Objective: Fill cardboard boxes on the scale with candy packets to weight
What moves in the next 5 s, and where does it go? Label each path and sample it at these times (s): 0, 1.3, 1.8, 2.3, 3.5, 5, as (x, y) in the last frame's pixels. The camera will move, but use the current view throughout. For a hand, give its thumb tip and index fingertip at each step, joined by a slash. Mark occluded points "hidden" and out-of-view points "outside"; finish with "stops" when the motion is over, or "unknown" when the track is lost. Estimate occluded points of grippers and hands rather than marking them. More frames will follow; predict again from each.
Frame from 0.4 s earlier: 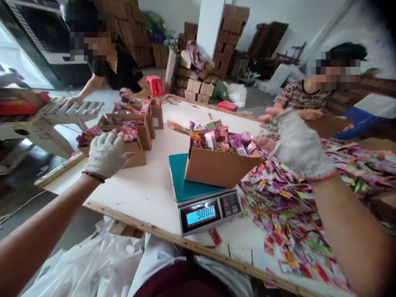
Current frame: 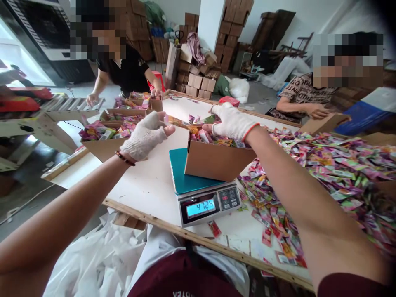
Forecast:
plain cardboard box of candy: (218, 155) (218, 155) (218, 155) (218, 155) (218, 155) (227, 157)
right hand: (204, 129)/(209, 112) (254, 136)/(256, 109) (259, 118)/(252, 118) (291, 129)/(298, 109) (194, 122)/(193, 117) (231, 125)/(226, 116)

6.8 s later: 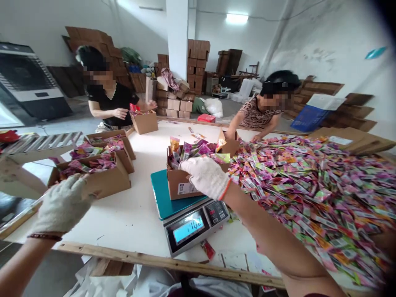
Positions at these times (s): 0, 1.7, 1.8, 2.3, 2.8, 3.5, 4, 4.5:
right hand: (188, 174)/(180, 170) (263, 141)/(262, 127) (233, 148)/(232, 131) (212, 136)/(216, 144) (254, 150)/(252, 140) (257, 139)/(257, 141) (261, 158)/(261, 154) (236, 153)/(236, 152)

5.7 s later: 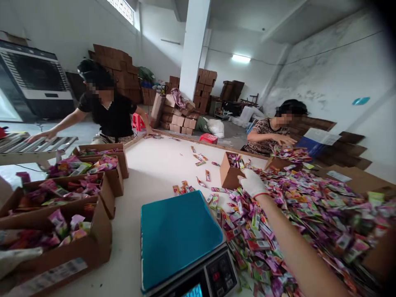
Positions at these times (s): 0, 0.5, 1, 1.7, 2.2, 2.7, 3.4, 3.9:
labelled cardboard box of candy: hidden hidden (93, 184) (68, 219) stops
plain cardboard box of candy: (233, 171) (227, 184) (217, 205) (205, 218) stops

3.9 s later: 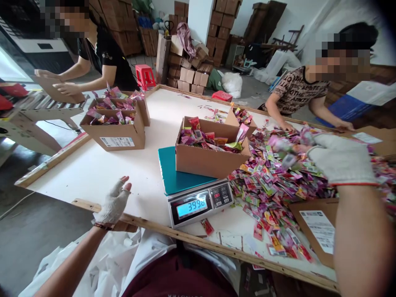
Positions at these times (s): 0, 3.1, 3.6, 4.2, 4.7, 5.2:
left hand: (130, 184)/(128, 177) (131, 195)/(130, 195) (130, 194)/(130, 197) (131, 194)/(130, 196) (131, 194)/(129, 197) (127, 186)/(127, 183)

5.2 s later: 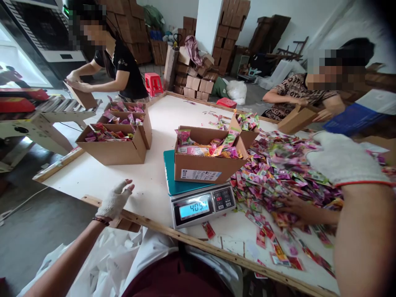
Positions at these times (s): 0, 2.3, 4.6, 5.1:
labelled cardboard box of candy: (209, 161) (118, 138) stops
plain cardboard box of candy: (244, 130) (219, 148) (216, 154) (216, 154)
left hand: (133, 185)/(133, 182) (108, 134)/(106, 126) (141, 192)/(139, 193) (141, 193)/(139, 194)
right hand: (305, 148)/(303, 143) (244, 150)/(250, 153) unknown

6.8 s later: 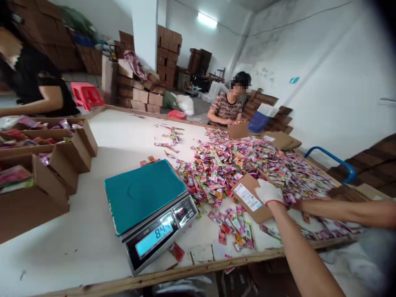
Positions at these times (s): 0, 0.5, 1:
labelled cardboard box of candy: (252, 198) (182, 168) (178, 171)
right hand: (257, 186)/(261, 184) (192, 169)/(193, 166) (207, 182)/(210, 165)

